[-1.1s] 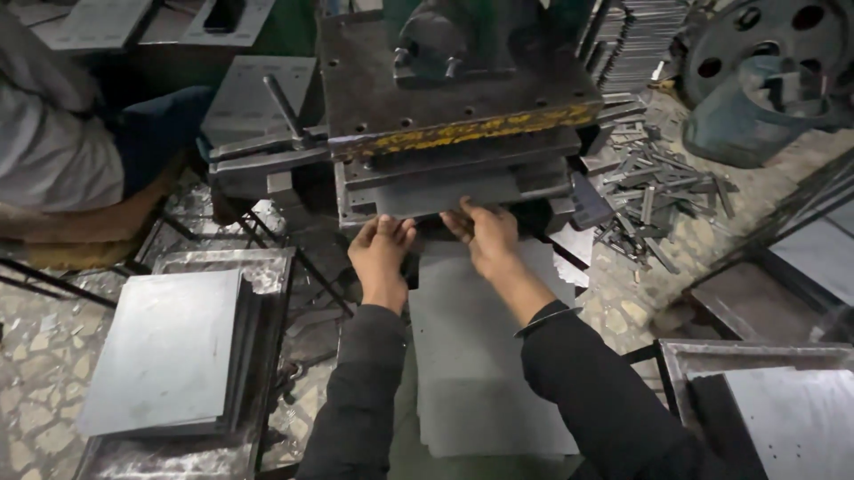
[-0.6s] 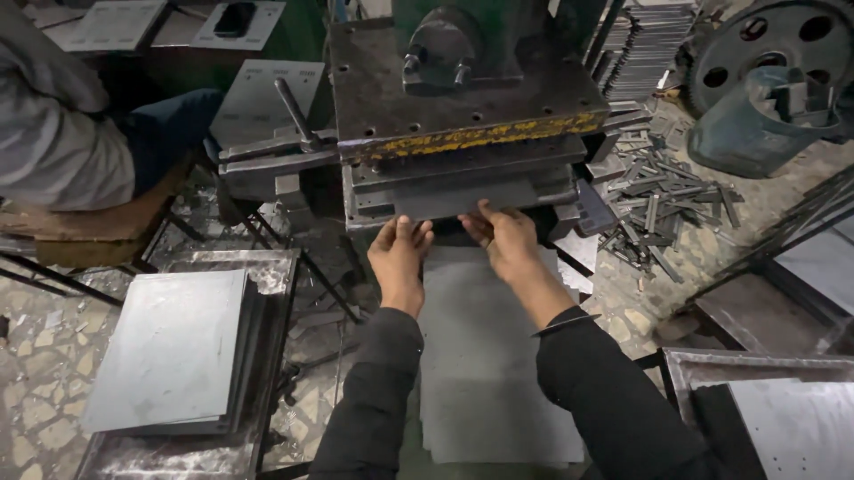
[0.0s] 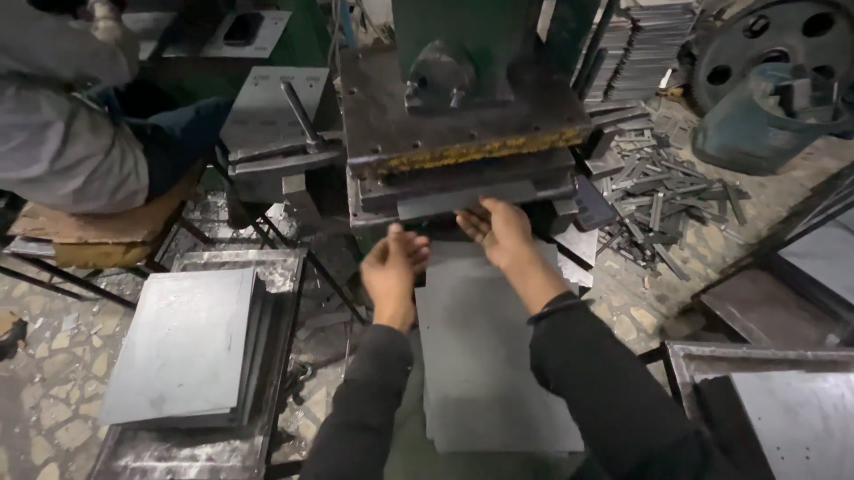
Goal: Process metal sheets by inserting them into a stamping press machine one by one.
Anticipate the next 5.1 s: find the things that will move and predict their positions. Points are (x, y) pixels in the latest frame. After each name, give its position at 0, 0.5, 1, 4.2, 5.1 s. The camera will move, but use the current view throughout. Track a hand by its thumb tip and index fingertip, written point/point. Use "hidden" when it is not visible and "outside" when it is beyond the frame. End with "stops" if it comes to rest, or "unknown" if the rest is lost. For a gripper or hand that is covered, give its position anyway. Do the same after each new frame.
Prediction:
gray metal sheet: (464, 200) (509, 339) (504, 343) hidden (499, 349)
gray metal sheet: (184, 344) (184, 344) (149, 351) (242, 452) (454, 196)
left hand: (390, 225)/(409, 237) (246, 362)/(197, 364) (81, 408)/(85, 400) outside (396, 219)/(399, 219)
right hand: (482, 195)/(483, 201) (552, 436)/(538, 440) (527, 413)/(511, 434) unknown

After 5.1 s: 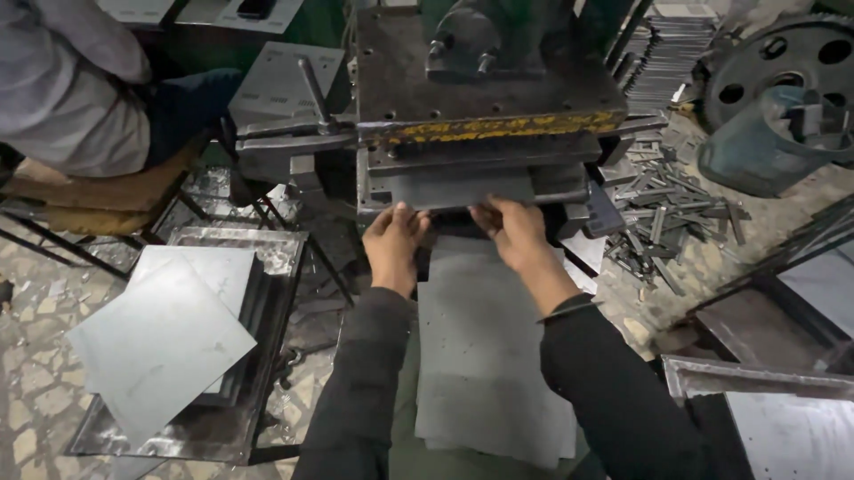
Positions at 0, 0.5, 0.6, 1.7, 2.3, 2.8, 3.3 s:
gray metal sheet: (460, 188) (470, 190) (471, 190) (474, 194) (496, 355) (492, 341) (506, 352)
gray metal sheet: (160, 349) (160, 349) (160, 349) (160, 349) (160, 349) (134, 379) (355, 273)
left hand: (399, 207)/(402, 207) (408, 204)/(401, 209) (409, 204)/(402, 210) (414, 219)/(418, 222) (343, 349)/(335, 329) (96, 472)/(83, 479) (283, 359)/(286, 347)
right hand: (493, 196)/(495, 200) (502, 192)/(505, 196) (503, 192)/(505, 195) (509, 202)/(506, 211) (545, 430)/(529, 449) (534, 405)/(519, 419) (465, 393)/(447, 377)

